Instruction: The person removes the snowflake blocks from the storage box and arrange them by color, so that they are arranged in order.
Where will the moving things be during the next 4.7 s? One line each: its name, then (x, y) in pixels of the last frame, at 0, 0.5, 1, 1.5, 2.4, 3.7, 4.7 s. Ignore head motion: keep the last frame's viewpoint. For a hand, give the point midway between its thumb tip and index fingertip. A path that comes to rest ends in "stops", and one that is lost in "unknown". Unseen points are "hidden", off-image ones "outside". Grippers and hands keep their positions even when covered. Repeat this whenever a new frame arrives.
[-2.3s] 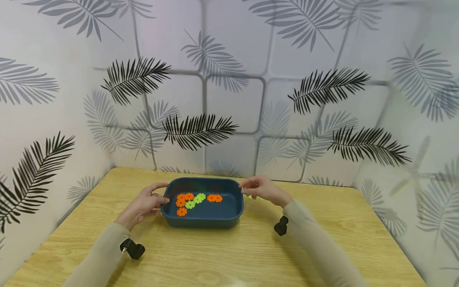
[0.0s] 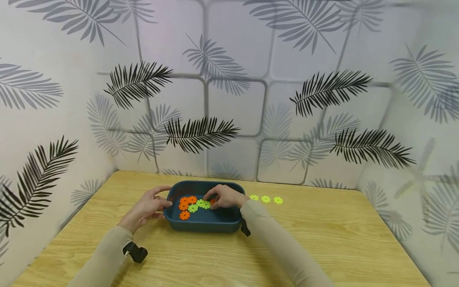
lime green snowflake block: (206, 205) (206, 207) (206, 209) (207, 212) (208, 211) (207, 208) (220, 194)
right hand: (210, 200) (209, 202) (209, 204) (210, 207) (211, 207) (209, 203) (221, 192)

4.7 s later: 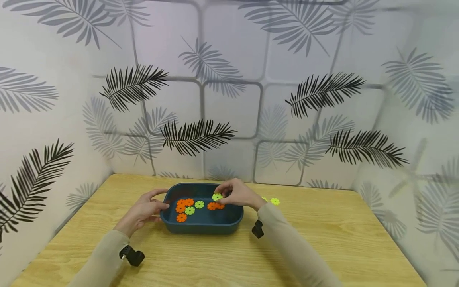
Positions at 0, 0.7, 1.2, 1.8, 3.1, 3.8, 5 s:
lime green snowflake block: (217, 197) (228, 194) (238, 193) (248, 193) (275, 197) (286, 202) (287, 202)
right hand: (218, 194) (228, 191) (238, 189) (248, 189) (274, 193) (284, 197) (284, 197)

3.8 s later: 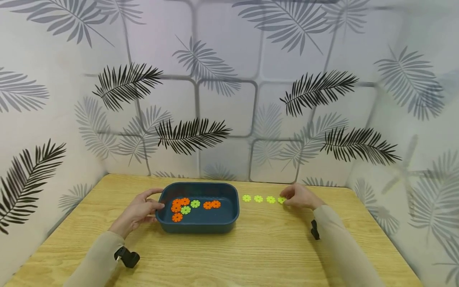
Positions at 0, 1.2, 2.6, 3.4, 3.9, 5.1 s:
right hand: (280, 195) (280, 195) (251, 191) (223, 188) (206, 184) (199, 198)

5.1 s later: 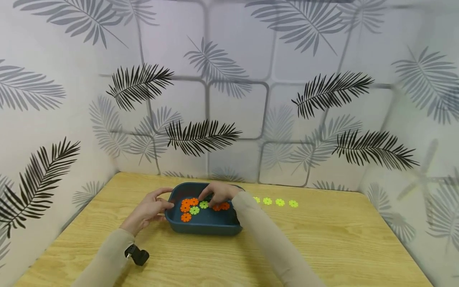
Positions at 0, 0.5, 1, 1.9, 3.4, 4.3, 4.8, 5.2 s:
lime green snowflake block: (204, 205) (207, 209) (207, 210) (204, 199) (232, 196) (246, 193) (255, 196) (263, 195)
right hand: (207, 198) (208, 202) (209, 207) (205, 193) (233, 190) (247, 187) (256, 189) (263, 189)

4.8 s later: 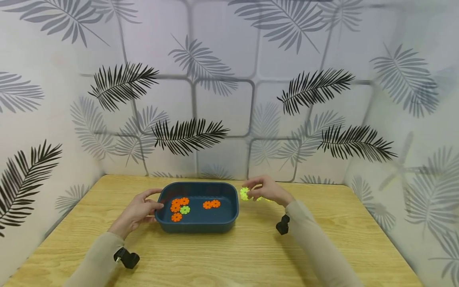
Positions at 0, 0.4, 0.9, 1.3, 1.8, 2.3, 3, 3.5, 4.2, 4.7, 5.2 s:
lime green snowflake block: (245, 193) (252, 192) (263, 193) (270, 193) (279, 194) (285, 196) (294, 199) stops
right hand: (245, 186) (252, 186) (262, 187) (269, 188) (277, 188) (283, 190) (290, 194) (290, 195) (291, 195) (291, 191) (281, 190)

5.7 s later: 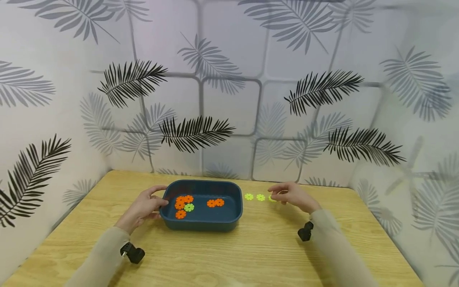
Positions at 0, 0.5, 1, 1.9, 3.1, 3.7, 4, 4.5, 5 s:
lime green snowflake block: (189, 207) (189, 207) (189, 207) (189, 207) (195, 210) (196, 210) (194, 207) (192, 203) (199, 202)
right hand: (268, 190) (249, 193) (234, 190) (202, 198) (197, 205) (198, 207) (196, 204) (195, 199) (201, 198)

